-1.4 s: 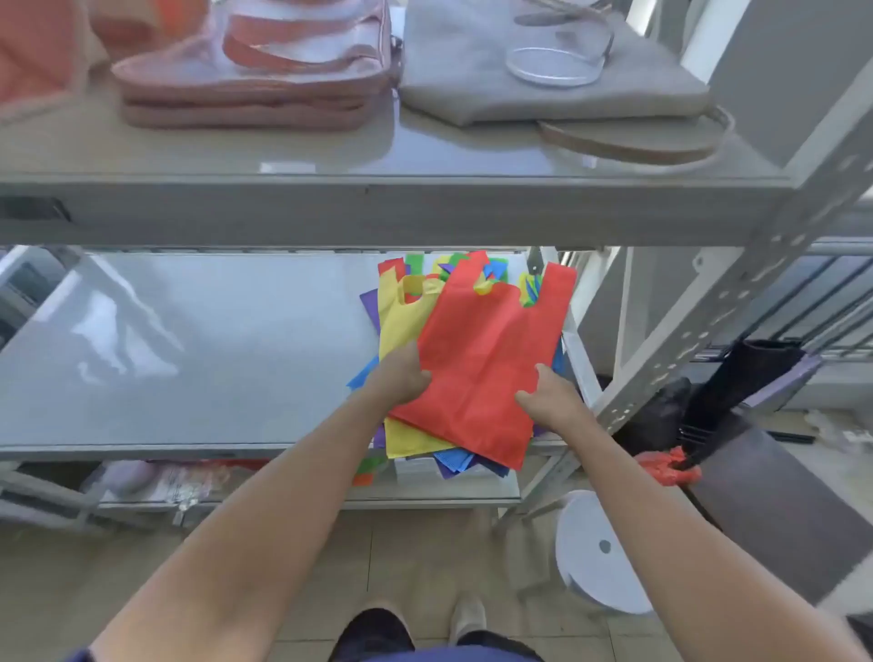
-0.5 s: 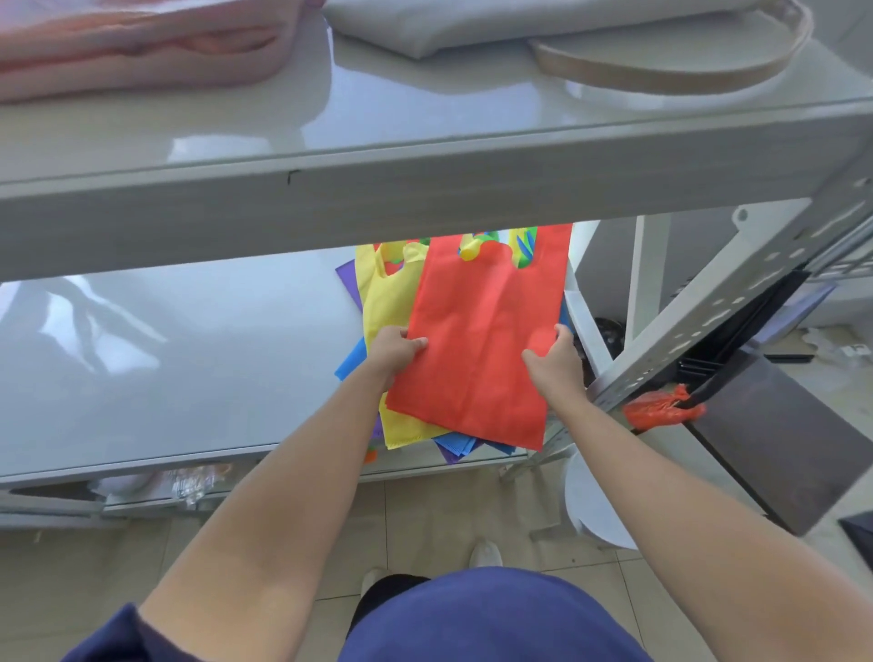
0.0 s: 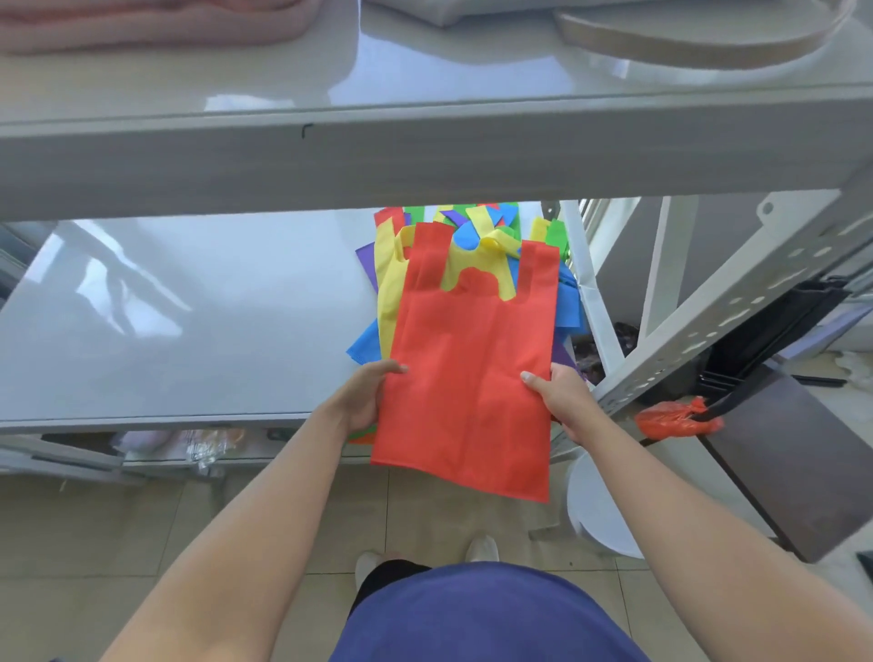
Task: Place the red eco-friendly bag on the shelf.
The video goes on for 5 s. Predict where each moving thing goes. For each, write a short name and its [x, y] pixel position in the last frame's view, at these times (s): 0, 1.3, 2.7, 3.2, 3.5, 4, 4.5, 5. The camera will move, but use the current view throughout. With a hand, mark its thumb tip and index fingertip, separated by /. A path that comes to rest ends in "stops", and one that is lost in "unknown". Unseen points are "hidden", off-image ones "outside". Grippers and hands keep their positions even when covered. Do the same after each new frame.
red non-woven bag: [471, 366] outside outside outside outside outside outside outside
left hand: [413, 374]/[425, 371] outside outside outside outside outside outside outside
right hand: [519, 373]/[522, 376] outside outside outside outside outside outside outside

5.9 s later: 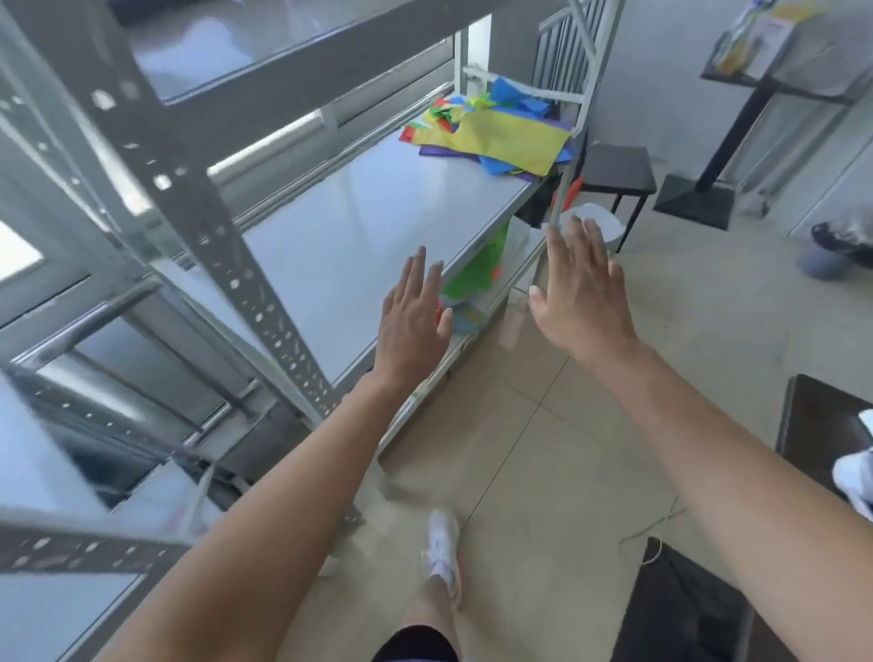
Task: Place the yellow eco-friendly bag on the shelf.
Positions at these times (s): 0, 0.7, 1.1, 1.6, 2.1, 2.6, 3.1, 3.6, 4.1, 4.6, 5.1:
yellow non-woven bag: [502, 138] [502, 138] [502, 138] [507, 143] [510, 150] [524, 169] [534, 254] [538, 406] outside outside outside
left hand: [446, 309]/[434, 262] [538, 189]/[528, 161] [543, 160]/[529, 141] [514, 150]/[491, 151] [523, 138]/[513, 147] [536, 149]/[530, 157] [559, 254]/[554, 264] [577, 424]/[567, 455] outside outside outside
right hand: [536, 285]/[557, 225] [601, 140]/[613, 103] [594, 118]/[590, 90] [543, 111]/[534, 104] [523, 114]/[528, 118] [536, 125]/[536, 126] [538, 206]/[533, 214] [522, 338]/[497, 359] [293, 617]/[284, 612] outside outside

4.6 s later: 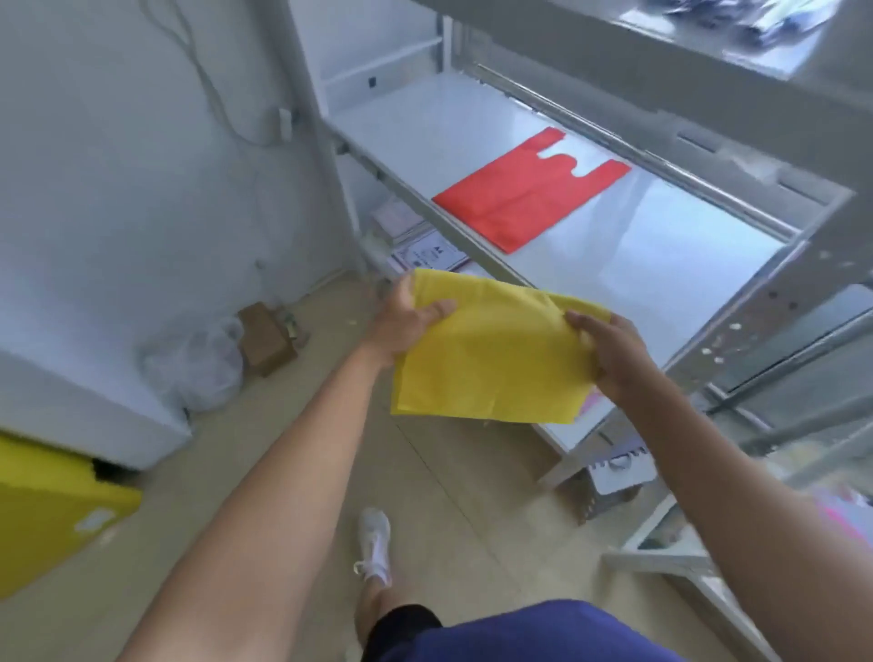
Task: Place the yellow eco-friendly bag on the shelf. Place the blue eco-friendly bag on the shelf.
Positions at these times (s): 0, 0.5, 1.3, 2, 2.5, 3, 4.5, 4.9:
yellow non-woven bag: [498, 344] [567, 249] [623, 267] [624, 268] [626, 273] [624, 282] [660, 303] [660, 303]
left hand: [457, 302]/[435, 285] [542, 210]/[545, 160] [584, 238]/[601, 209] [585, 236]/[610, 224] [616, 220]/[642, 198] [615, 205]/[634, 182] outside outside
right hand: [564, 314]/[564, 317] [632, 225]/[638, 234] [664, 284]/[668, 282] [669, 293]/[700, 261] [668, 299]/[678, 281] [661, 294]/[676, 279] unknown

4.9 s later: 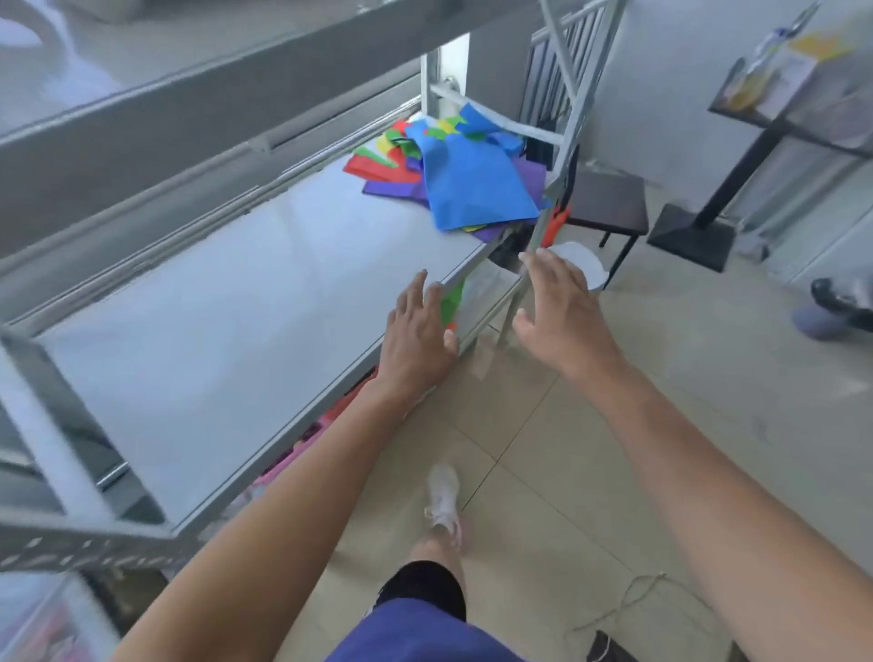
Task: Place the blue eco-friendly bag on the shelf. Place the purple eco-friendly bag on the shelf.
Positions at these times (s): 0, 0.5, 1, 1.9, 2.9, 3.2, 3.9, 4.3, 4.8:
blue non-woven bag: [472, 180] [472, 180] [474, 182] [489, 222] [323, 336] [241, 329] [217, 365] [206, 373] [206, 373]
left hand: [448, 336]/[440, 294] [459, 209]/[457, 200] [438, 196]/[419, 199] [483, 224]/[480, 235] [323, 375]/[307, 378] [229, 381]/[207, 386] [202, 433]/[147, 447] [318, 314]/[263, 290] [484, 224]/[452, 209]
right hand: [525, 311]/[531, 255] [550, 192]/[549, 162] [520, 169]/[518, 162] [513, 190]/[520, 197] [332, 280]/[339, 281] [256, 266]/[261, 268] [275, 314]/[273, 308] [381, 244]/[351, 203] [514, 183]/[501, 155]

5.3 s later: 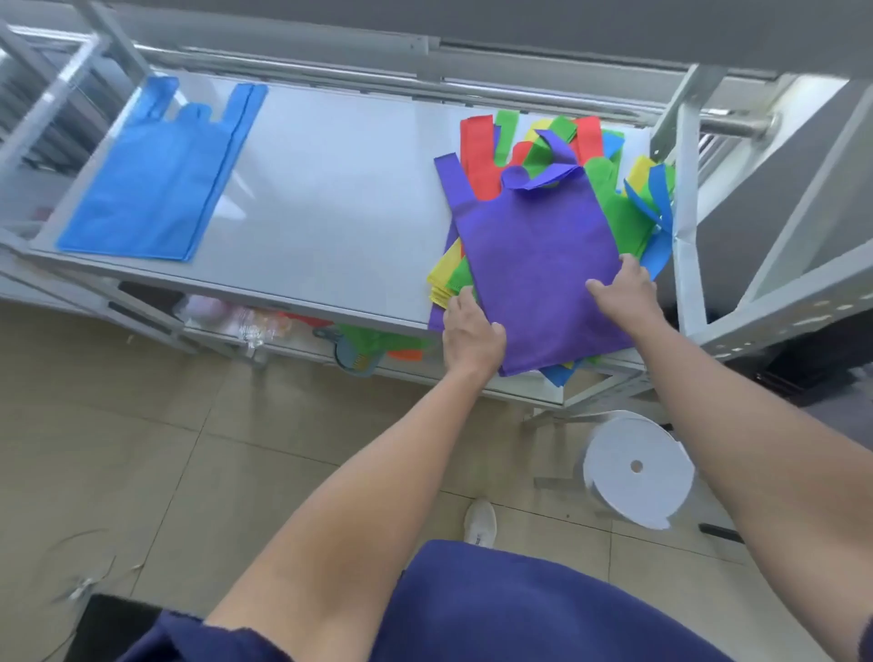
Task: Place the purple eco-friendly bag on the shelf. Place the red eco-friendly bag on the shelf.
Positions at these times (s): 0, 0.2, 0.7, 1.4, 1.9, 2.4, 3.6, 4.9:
purple non-woven bag: [543, 270] [535, 271] [513, 290] [502, 302] [407, 306] [322, 244] [322, 194] [322, 194]
green non-woven bag: [621, 216] [621, 216] [621, 216] [621, 216] [621, 216] [621, 216] [621, 216] [567, 245]
left hand: [492, 327]/[471, 295] [501, 312]/[472, 291] [482, 330]/[483, 330] [446, 342]/[453, 343] [322, 344]/[330, 342] [238, 259]/[240, 263] [246, 232]/[220, 192] [484, 257]/[474, 260]
right hand: [590, 282]/[625, 261] [595, 267]/[629, 257] [568, 297]/[572, 300] [565, 301]/[563, 309] [443, 324]/[437, 323] [330, 280]/[336, 275] [360, 268]/[393, 239] [506, 317]/[533, 292]

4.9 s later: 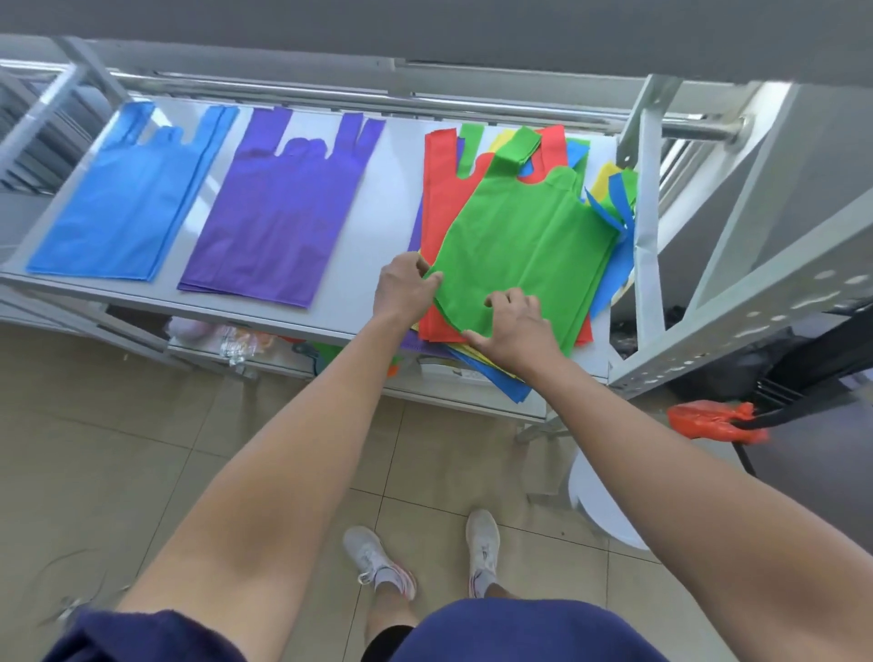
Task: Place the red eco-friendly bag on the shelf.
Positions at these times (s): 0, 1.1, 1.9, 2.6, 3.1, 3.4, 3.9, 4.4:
red non-woven bag: [447, 218] [453, 216] [247, 320] [39, 472] outside outside outside outside
green non-woven bag: [525, 257] [556, 252] [508, 283] hidden hidden hidden hidden hidden
left hand: [437, 271]/[428, 274] [460, 201]/[449, 208] [106, 355]/[137, 332] outside outside outside outside outside
right hand: [460, 331]/[491, 305] [496, 314]/[511, 309] [261, 307]/[262, 306] outside outside outside outside outside

